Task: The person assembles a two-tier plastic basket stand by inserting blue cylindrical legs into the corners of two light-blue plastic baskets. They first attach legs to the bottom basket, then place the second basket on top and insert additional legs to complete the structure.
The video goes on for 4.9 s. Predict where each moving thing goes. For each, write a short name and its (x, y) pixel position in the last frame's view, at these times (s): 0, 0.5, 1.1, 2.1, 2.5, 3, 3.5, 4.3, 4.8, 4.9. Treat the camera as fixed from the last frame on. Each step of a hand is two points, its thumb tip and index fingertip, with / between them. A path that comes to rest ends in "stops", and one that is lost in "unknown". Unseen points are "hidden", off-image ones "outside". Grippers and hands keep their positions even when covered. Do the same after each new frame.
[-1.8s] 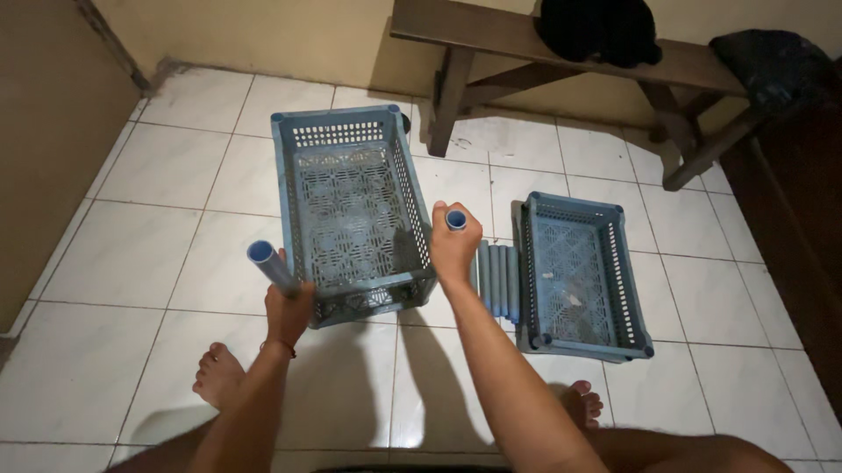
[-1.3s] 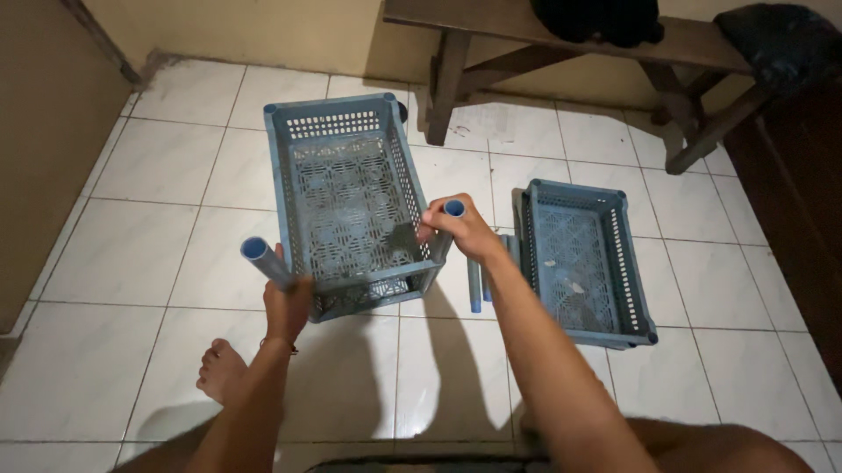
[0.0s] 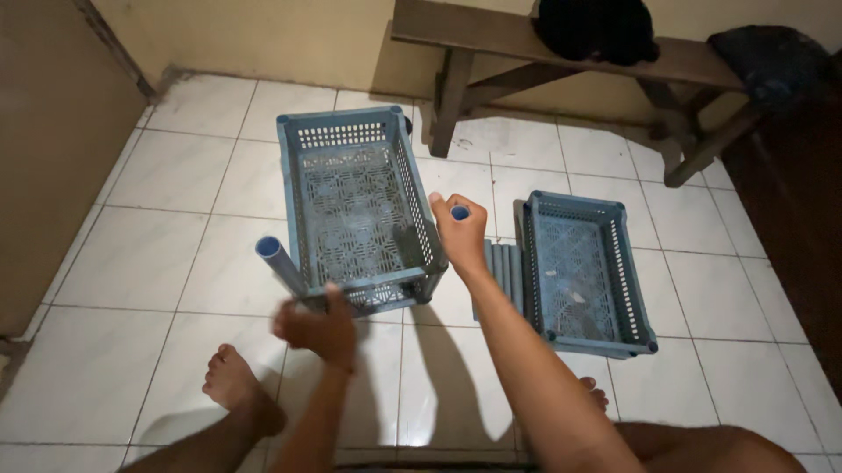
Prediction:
light-blue plastic basket stand: (358, 208) (356, 206) (351, 208) (350, 206) (351, 207) (354, 207) (352, 212) stops
blue cylindrical leg: (453, 229) (452, 235) (445, 234) (442, 235) (446, 231) (441, 236) (412, 256) (222, 257) stops
blue cylindrical leg: (478, 287) (478, 287) (478, 287) (478, 287) (478, 287) (478, 287) (478, 287) (488, 259) (483, 265) (483, 265)
left hand: (332, 289)/(291, 297) (411, 275)/(413, 260) (404, 273)/(407, 260) (400, 274)/(408, 263) (400, 278)/(403, 268) (401, 275)/(406, 266) (404, 287)/(366, 271) (252, 274)/(205, 299) (445, 238)/(429, 217) (445, 242)/(427, 225)
right hand: (434, 198)/(442, 225) (439, 208)/(441, 227) (434, 213)/(432, 198) (417, 212)/(427, 229) (434, 195)/(436, 225) (416, 210)/(424, 222) (389, 237)/(405, 246) (485, 268)/(489, 270) (477, 298)/(481, 295) (473, 300)/(477, 291)

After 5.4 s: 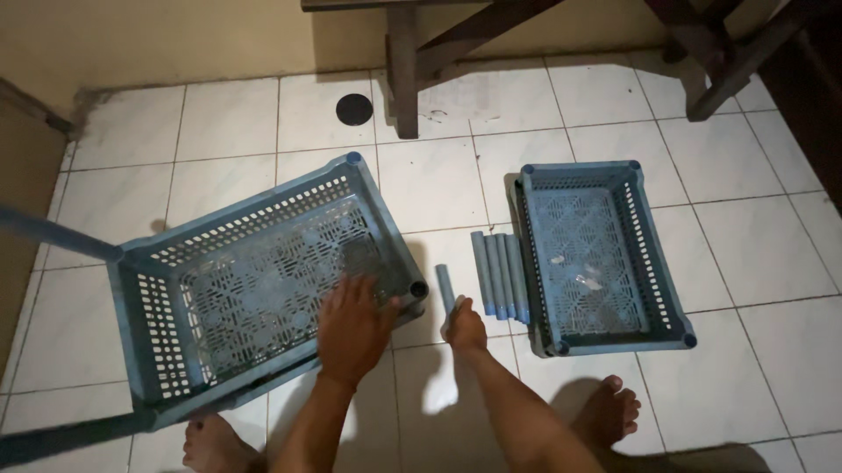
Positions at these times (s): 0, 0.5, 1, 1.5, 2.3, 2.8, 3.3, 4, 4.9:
blue cylindrical leg: (447, 296) (485, 238) (437, 250) (422, 267) (413, 265) (412, 272) (406, 285) (417, 266) (417, 273)
right hand: (448, 329)/(463, 310) (466, 263)/(468, 247) (425, 284)/(427, 258) (413, 299)/(418, 268) (397, 222)/(407, 257) (386, 242)/(402, 267) (379, 258)/(385, 258) (404, 225)/(403, 253) (392, 229)/(398, 261)

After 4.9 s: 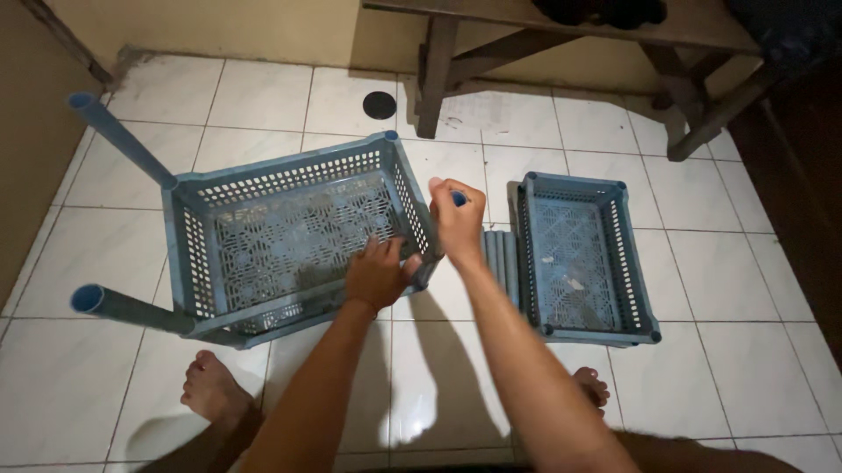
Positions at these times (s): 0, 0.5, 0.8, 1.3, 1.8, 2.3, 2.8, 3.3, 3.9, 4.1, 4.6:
right hand: (434, 181)/(433, 210) (432, 205)/(447, 223) (442, 183)/(447, 211) (430, 202)/(445, 221) (419, 197)/(430, 210) (433, 185)/(438, 212) (427, 201)/(431, 169) (444, 176)/(443, 206) (420, 198)/(434, 218) (446, 180)/(444, 207) (419, 198)/(434, 217)

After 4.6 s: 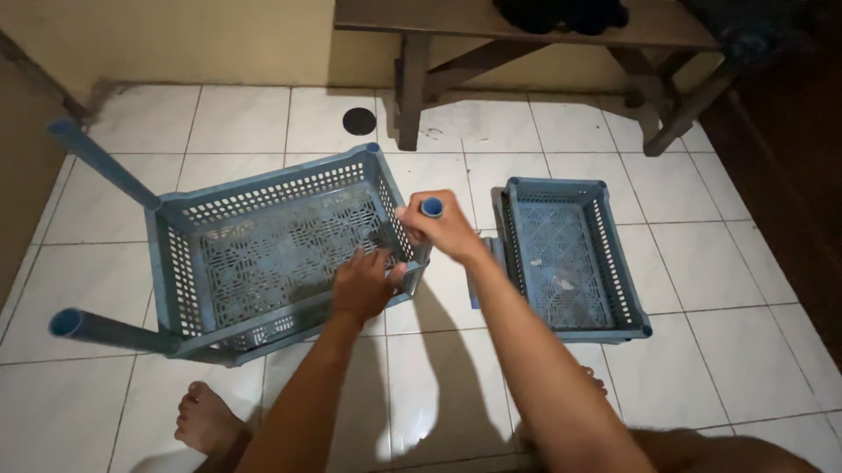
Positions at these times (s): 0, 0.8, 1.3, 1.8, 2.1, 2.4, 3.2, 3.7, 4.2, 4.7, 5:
light-blue plastic basket stand: (282, 256) (299, 265) (292, 250) (302, 257) (304, 250) (304, 251) (298, 264) (295, 269) (305, 275) (318, 271) (323, 265)
blue cylindrical leg: (425, 231) (419, 278) (216, 379) stops
blue cylindrical leg: (474, 289) (474, 289) (474, 289) (468, 263) (461, 271) (445, 313) (446, 249) (421, 261) (427, 283) (415, 335) (422, 317)
left hand: (403, 268)/(388, 253) (389, 304)/(321, 276) (263, 307)/(237, 294) (274, 303)/(213, 280) (275, 302)/(212, 275) (275, 301)/(213, 274) (270, 298)/(214, 271) (263, 351)/(256, 347) (403, 349)/(391, 329) stops
right hand: (400, 213)/(416, 230) (404, 250)/(413, 276) (308, 373)/(325, 337) (453, 291)/(461, 283) (454, 304)/(462, 293) (435, 324)/(455, 315) (429, 279)/(431, 254) (416, 292)/(421, 267) (417, 315)/(428, 293) (400, 328)/(403, 305) (404, 289)/(421, 310)

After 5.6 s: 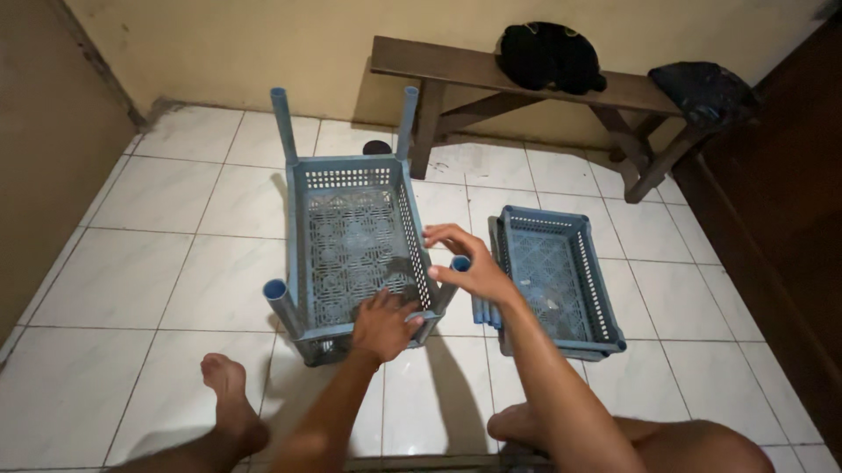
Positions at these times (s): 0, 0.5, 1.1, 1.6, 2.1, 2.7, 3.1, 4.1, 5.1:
right hand: (434, 274)/(434, 260) (440, 247)/(448, 272) (427, 269)/(441, 282) (441, 245)/(447, 269) (433, 260)/(441, 278) (434, 267)/(442, 270) (440, 263)/(444, 282) (442, 245)/(444, 271) (436, 240)/(445, 267)

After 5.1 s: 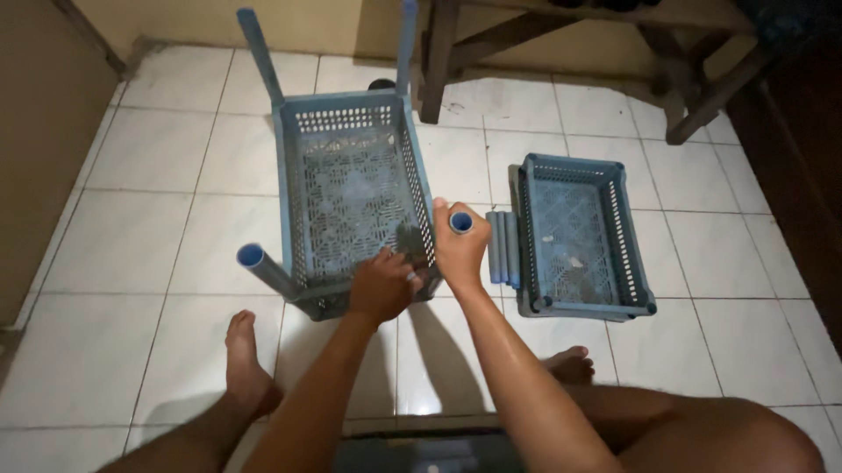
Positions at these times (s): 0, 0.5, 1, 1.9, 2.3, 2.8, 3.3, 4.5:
light-blue plastic basket stand: (354, 201) (349, 203) (350, 201) (348, 199) (349, 202) (357, 215) (354, 207) (389, 206)
blue cylindrical leg: (270, 273) (270, 273) (270, 273) (270, 273) (270, 273) (270, 273) (357, 285) (226, 233)
blue cylindrical leg: (453, 239) (447, 244) (443, 242) (442, 237) (449, 228) (480, 209) (511, 202) (511, 202)
left hand: (418, 282)/(411, 271) (421, 280)/(415, 264) (418, 278)/(414, 262) (414, 275)/(411, 260) (417, 277)/(413, 261) (451, 311)/(449, 268) (421, 344)/(422, 326) (229, 233)/(233, 230)
right hand: (433, 201)/(444, 232) (427, 221)/(437, 241) (422, 221)/(432, 232) (424, 210)/(426, 209) (441, 190)/(445, 220) (467, 171)/(475, 184) (341, 303)/(345, 274) (567, 294)/(588, 319)

